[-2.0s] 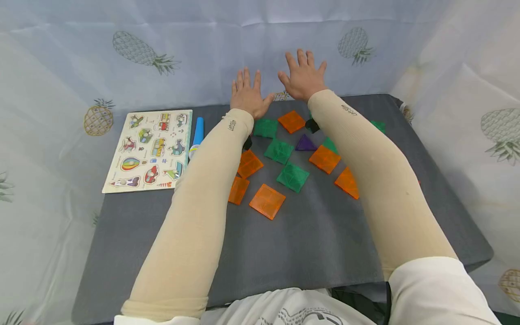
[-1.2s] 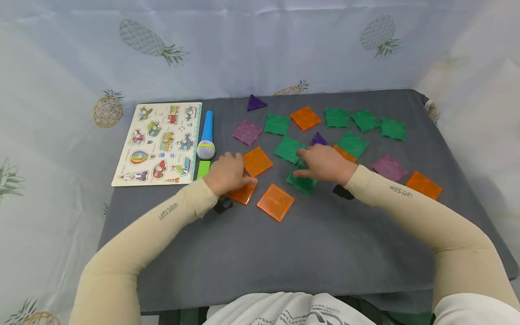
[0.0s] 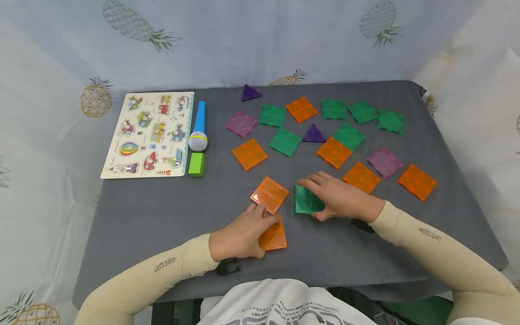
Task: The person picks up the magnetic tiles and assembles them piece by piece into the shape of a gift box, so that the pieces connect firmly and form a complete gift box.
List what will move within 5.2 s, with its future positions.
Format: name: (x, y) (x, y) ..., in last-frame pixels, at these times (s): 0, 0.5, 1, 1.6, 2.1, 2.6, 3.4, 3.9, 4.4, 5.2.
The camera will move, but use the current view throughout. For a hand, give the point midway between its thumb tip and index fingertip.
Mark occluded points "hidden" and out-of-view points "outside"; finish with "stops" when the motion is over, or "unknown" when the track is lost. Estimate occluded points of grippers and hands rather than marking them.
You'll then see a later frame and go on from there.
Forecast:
orange square tile: (272, 234) (289, 209) (293, 198) (288, 194) (284, 194) (278, 182) (276, 169) stops
orange square tile: (270, 195) (270, 195) (270, 195) (262, 193) (248, 190) (245, 200) (272, 207) (282, 197) (281, 195) (278, 192)
green square tile: (310, 199) (320, 204) (319, 198) (315, 193) (311, 193) (305, 182) (302, 169) (303, 167) stops
left hand: (270, 238) (288, 215) (295, 203) (267, 196) (250, 193) (246, 205) (273, 212) (283, 203) (285, 204) (271, 186)
right hand: (306, 202) (315, 207) (314, 202) (311, 197) (308, 196) (302, 186) (300, 173) (299, 173) (299, 172) (335, 162)

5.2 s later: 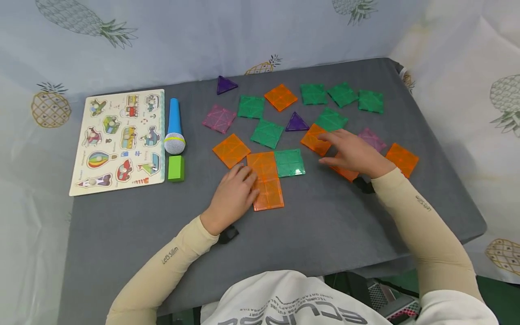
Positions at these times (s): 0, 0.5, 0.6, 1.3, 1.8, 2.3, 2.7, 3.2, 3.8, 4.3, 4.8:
orange square tile: (348, 167) (347, 162) (345, 162) (309, 192) (293, 193) (293, 192) (291, 190) (291, 190) (290, 187) stops
orange square tile: (232, 151) (233, 150) (233, 150) (231, 150) (229, 152) (222, 166) (231, 171) (231, 170) (231, 169) (230, 169) (230, 165)
left hand: (257, 183) (231, 153) (231, 154) (230, 156) (227, 159) (221, 173) (227, 177) (230, 175) (228, 174) (227, 174) (227, 169)
right hand: (319, 152) (344, 166) (344, 165) (310, 196) (294, 198) (292, 197) (292, 195) (292, 195) (291, 193) (286, 189) (293, 177)

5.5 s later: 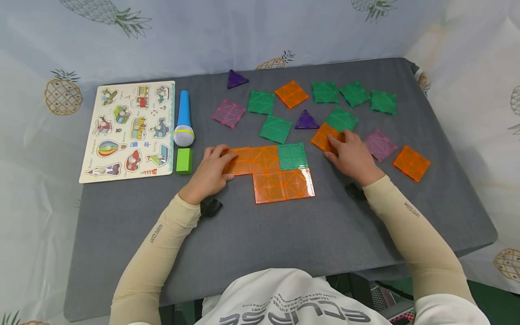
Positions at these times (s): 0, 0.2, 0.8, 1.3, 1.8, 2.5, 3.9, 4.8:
orange square tile: (327, 139) (330, 146) (338, 166) (343, 161) (346, 161) (327, 171) (247, 192) (246, 191)
green square tile: (342, 121) (342, 125) (345, 140) (344, 136) (341, 132) stops
left hand: (235, 164) (236, 164) (237, 164) (239, 164) (239, 163) (242, 164) (242, 164) (248, 174)
right hand: (329, 145) (332, 153) (338, 173) (339, 166) (340, 162) (323, 176) (242, 197) (345, 129)

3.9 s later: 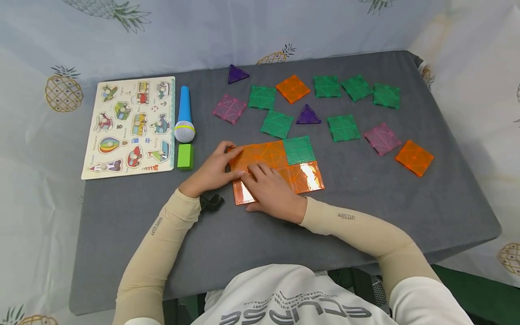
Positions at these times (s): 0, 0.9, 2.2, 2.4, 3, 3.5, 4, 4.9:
green square tile: (344, 127) (342, 127) (328, 145) (332, 147) (325, 147) stops
left hand: (243, 160) (249, 170) stops
right hand: (243, 193) (347, 124) (330, 141) (332, 144) (324, 143) (323, 145) (298, 120) (268, 115)

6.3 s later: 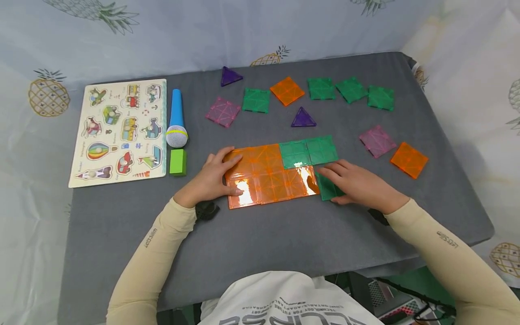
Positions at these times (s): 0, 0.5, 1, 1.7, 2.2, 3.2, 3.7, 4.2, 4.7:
green square tile: (322, 88) (322, 88) (322, 88) (322, 88) (318, 90) (262, 130) stops
purple triangle tile: (303, 118) (303, 118) (303, 118) (303, 118) (303, 118) (303, 118) (303, 118) (303, 115) (309, 106)
right hand: (327, 189) (322, 181) (369, 143) (326, 93) (320, 90) (260, 130) (265, 126) (313, 118) (310, 108)

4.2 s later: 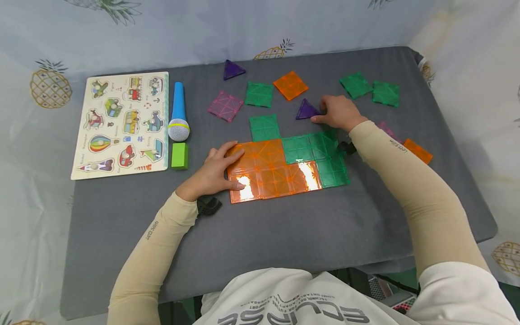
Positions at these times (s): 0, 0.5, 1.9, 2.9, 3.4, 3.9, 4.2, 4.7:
purple triangle tile: (307, 110) (314, 101) (323, 75) stops
green square tile: (356, 85) (356, 85) (358, 84) (297, 118) (292, 119) (292, 124) stops
right hand: (316, 114) (314, 103) (363, 78) (304, 113) (298, 115) (305, 108) (359, 80) (393, 87)

